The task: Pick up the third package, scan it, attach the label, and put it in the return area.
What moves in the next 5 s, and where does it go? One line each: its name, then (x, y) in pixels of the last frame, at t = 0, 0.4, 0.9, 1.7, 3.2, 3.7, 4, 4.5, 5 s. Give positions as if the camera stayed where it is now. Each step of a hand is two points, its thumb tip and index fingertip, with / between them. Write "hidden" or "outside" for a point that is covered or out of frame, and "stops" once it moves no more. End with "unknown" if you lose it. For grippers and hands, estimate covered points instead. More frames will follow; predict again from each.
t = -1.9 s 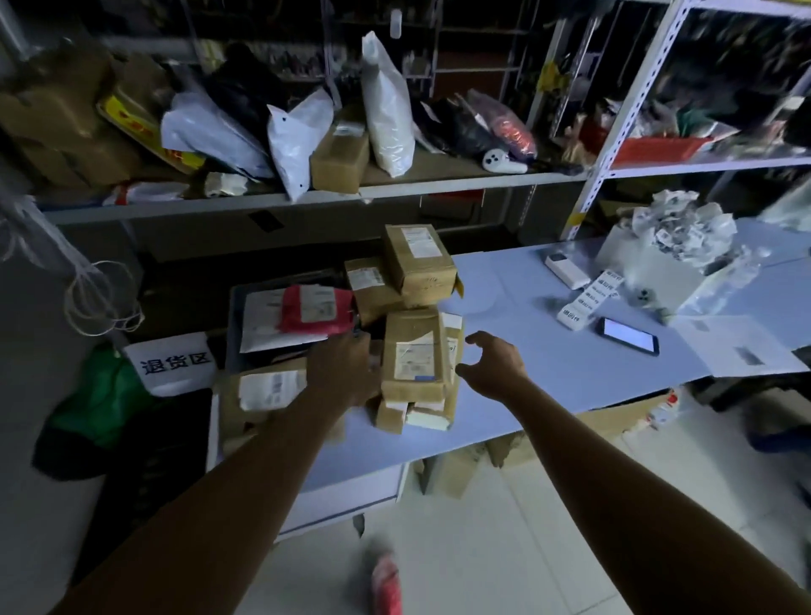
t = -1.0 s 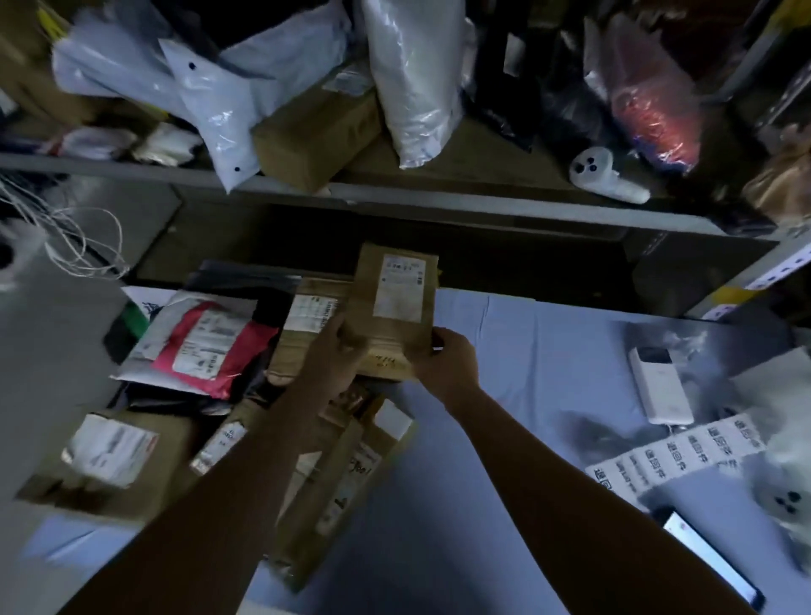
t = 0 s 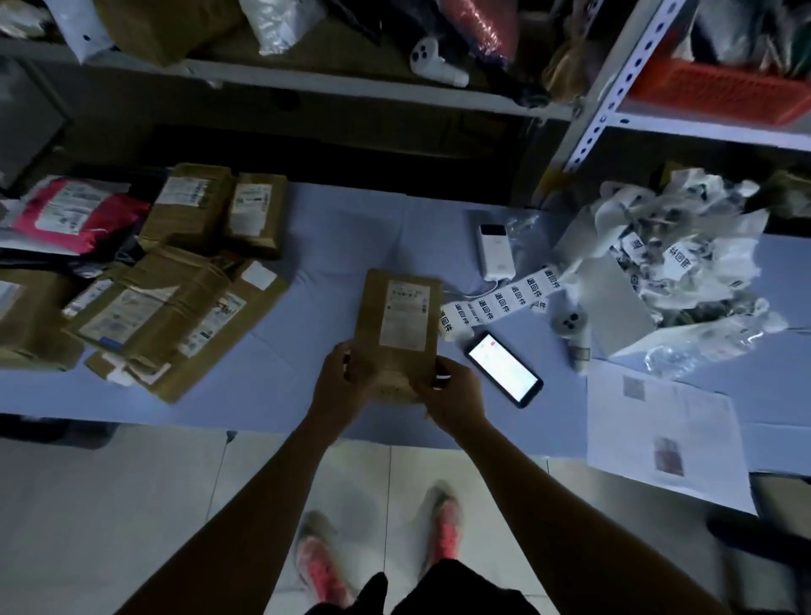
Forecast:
tall cardboard box with white shipping label: (398, 330) (414, 334) (418, 330) (409, 316) (399, 311) stops
black handheld scanner with lit screen: (503, 369) (495, 361) (497, 364) (522, 371) (522, 361) stops
strip of white return labels: (501, 303) (501, 303) (501, 303) (501, 303) (520, 289) (529, 262) (508, 251) (510, 262) (520, 259)
white return sticker: hidden hidden hidden hidden (493, 322) (504, 268) (484, 258) (485, 247) (477, 250)
left hand: (383, 375)/(372, 346) (417, 373)/(364, 348) (423, 374)/(368, 342) (401, 360)/(366, 312) (485, 324)/(485, 305) (496, 255)/(486, 228) (476, 234)/(474, 217) (483, 247)/(488, 228) (473, 260)/(476, 244)
right hand: (410, 376)/(417, 367) (483, 379)/(506, 342) (478, 374)/(503, 345) (496, 380)/(515, 345) (490, 344)/(505, 325) (502, 274)/(501, 279) (486, 271)/(488, 274) (493, 252)/(479, 258) (483, 258)/(467, 258)

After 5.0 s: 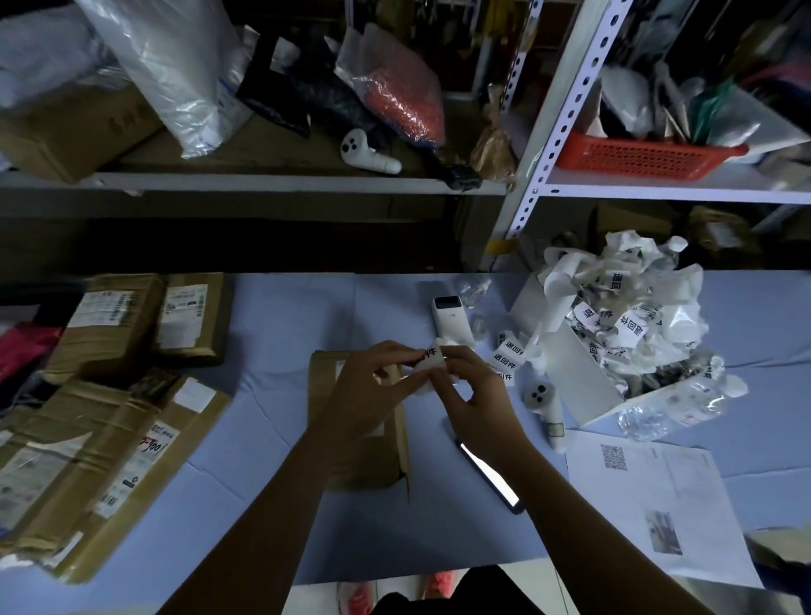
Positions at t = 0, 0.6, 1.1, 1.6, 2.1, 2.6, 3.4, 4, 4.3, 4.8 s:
tall cardboard box with white shipping label: (357, 418) (357, 418) (357, 418) (357, 418) (357, 418) (357, 418) (357, 418) (321, 424) (127, 428) outside
strip of white return labels: (475, 358) (458, 363) (478, 373) stops
white return sticker: (428, 359) (406, 344) (378, 352) (365, 359) (348, 395) (343, 353) (356, 440) (325, 444) (139, 463) outside
left hand: (425, 371)/(427, 352) (388, 344)/(396, 345) (372, 356)/(360, 343) (353, 371)/(336, 340) (332, 395)/(328, 382) (323, 377)/(309, 355) (346, 432)/(340, 435) (303, 448)/(294, 434) (86, 479)/(69, 453) outside
right hand: (436, 369)/(419, 370) (445, 378)/(437, 383) (403, 332)/(399, 334) (382, 348)/(393, 322) (359, 398)/(373, 366) (358, 366)/(378, 346) (368, 441)/(358, 438) (343, 433)/(346, 420) (175, 448)/(188, 412) outside

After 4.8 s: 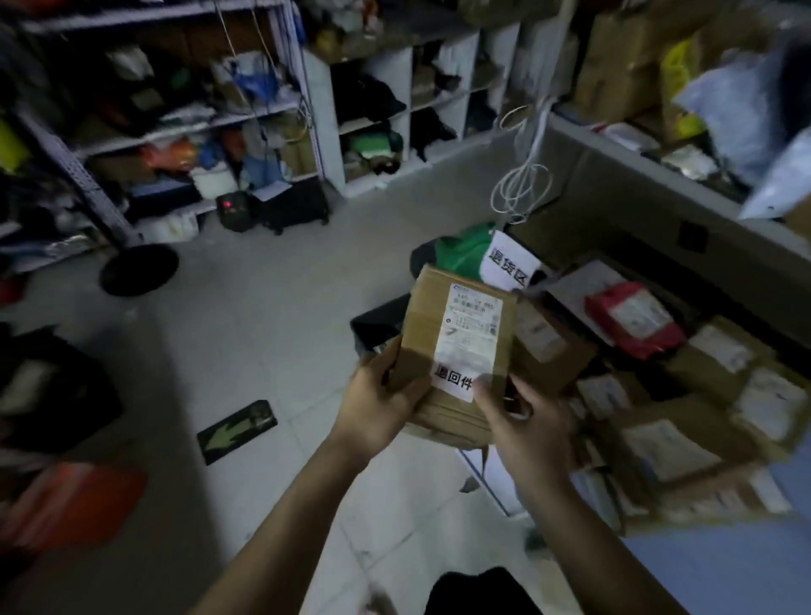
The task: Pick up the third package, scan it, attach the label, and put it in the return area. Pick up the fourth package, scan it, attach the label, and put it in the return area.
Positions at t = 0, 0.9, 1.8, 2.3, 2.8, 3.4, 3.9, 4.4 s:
tall cardboard box with white shipping label: (456, 355) (399, 261) (449, 325) (448, 329) (448, 329) (448, 329) hidden hidden
cardboard box with blue-cornered label: (672, 450) (672, 450) (672, 450) (672, 450) (672, 450) (673, 446) (729, 463) outside
white return sticker: (454, 378) (390, 271) (441, 330) (440, 330) (440, 330) hidden hidden hidden
left hand: (428, 373)/(426, 346) (383, 266)/(387, 259) (431, 327)/(438, 316) (445, 233)/(461, 225) (499, 189)/(518, 180) (636, 385)/(629, 383) (727, 454)/(719, 443) outside
right hand: (476, 384)/(478, 378) (396, 276)/(403, 270) (442, 334)/(450, 336) (461, 255)/(475, 247) (514, 238)/(551, 232) (676, 438)/(738, 459) (751, 466)/(786, 479) outside

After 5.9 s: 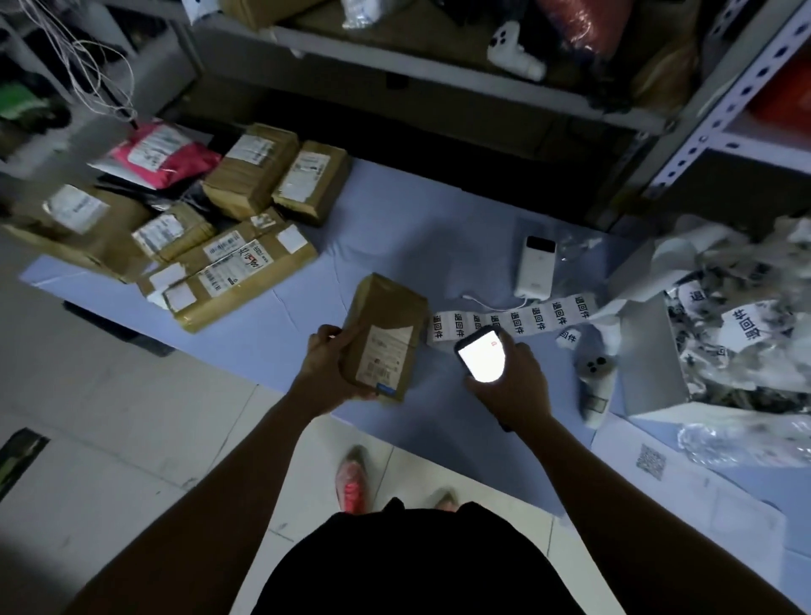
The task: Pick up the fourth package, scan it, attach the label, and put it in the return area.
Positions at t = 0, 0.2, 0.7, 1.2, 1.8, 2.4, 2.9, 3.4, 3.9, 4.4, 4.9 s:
cardboard box with blue-cornered label: (384, 336) (371, 323) (357, 307) (378, 315) (387, 317) stops
black handheld scanner with lit screen: (487, 368) (462, 376) (455, 384) (494, 426) (493, 417) stops
strip of white return labels: (513, 321) (513, 321) (513, 321) (513, 321) (513, 321) (513, 321) (523, 322) (509, 297) (531, 294) (522, 295) (511, 300)
white return sticker: hidden hidden hidden hidden hidden hidden hidden (449, 302) (479, 275) (464, 289) (433, 271)
left hand: (375, 397)/(361, 324) (365, 381)/(350, 308) (353, 361)/(343, 293) (365, 364)/(352, 309) (362, 328)/(351, 295) (373, 323)/(368, 300) (375, 330)/(367, 311) (440, 302)/(448, 286) (467, 292)/(477, 265) (451, 301)/(459, 283) (418, 279)/(416, 276)
right hand: (464, 380)/(487, 336) (449, 408)/(456, 342) (447, 415)/(454, 346) (467, 432)/(497, 388) (446, 360)/(439, 349) (432, 361)/(445, 356) (446, 340)/(450, 347) (448, 305)/(448, 292) (476, 293)/(487, 266) (460, 305)/(470, 279) (480, 331)/(487, 316)

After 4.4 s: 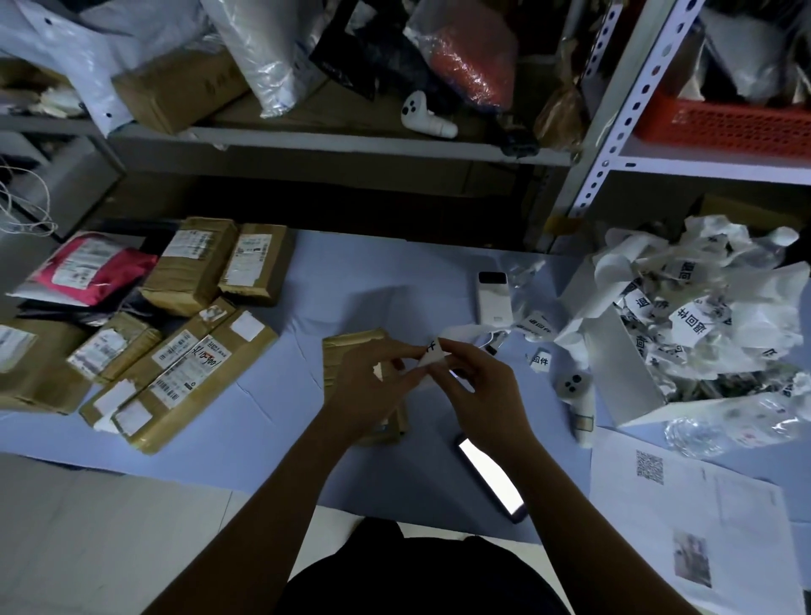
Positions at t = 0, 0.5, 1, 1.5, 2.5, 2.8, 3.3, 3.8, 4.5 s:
cardboard box with blue-cornered label: (360, 383) (360, 383) (360, 383) (360, 383) (356, 383) (350, 383) (0, 401) outside outside
white return sticker: (433, 351) (399, 342) (416, 389) (360, 377) (368, 370) (363, 365) (36, 361) outside outside
left hand: (423, 365)/(427, 347) (386, 353)/(383, 350) (395, 388)/(378, 358) (342, 373)/(336, 349) (350, 371)/(334, 366) (347, 408)/(331, 373) outside outside outside
right hand: (433, 367)/(437, 340) (457, 384)/(461, 366) (404, 385)/(390, 355) (371, 367)/(370, 350) (381, 367)/(406, 361) (381, 366)/(377, 366) (88, 380)/(97, 350) outside outside

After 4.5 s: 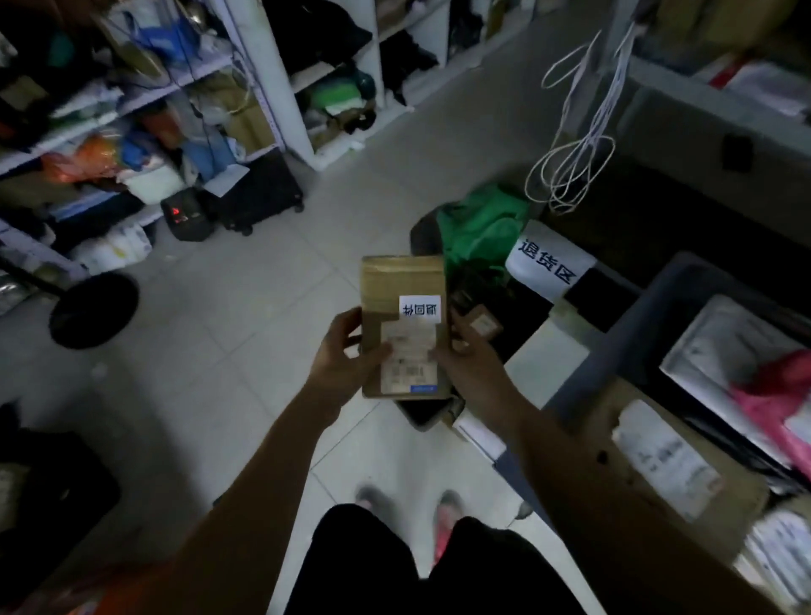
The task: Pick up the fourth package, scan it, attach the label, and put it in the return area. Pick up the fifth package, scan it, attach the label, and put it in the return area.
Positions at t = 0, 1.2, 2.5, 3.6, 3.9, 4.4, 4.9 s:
cardboard box with blue-cornered label: (404, 326) (467, 320) (472, 328) (472, 328) hidden hidden hidden
wide cardboard box with red-edged label: (665, 469) hidden (648, 472) outside outside outside outside
white return sticker: (419, 308) (474, 321) hidden hidden hidden hidden hidden
left hand: (388, 342)/(370, 307) (449, 330)/(460, 313) (644, 407)/(632, 365) outside outside outside outside
right hand: (431, 353)/(435, 311) (464, 342)/(476, 336) (760, 518)/outside outside outside outside outside

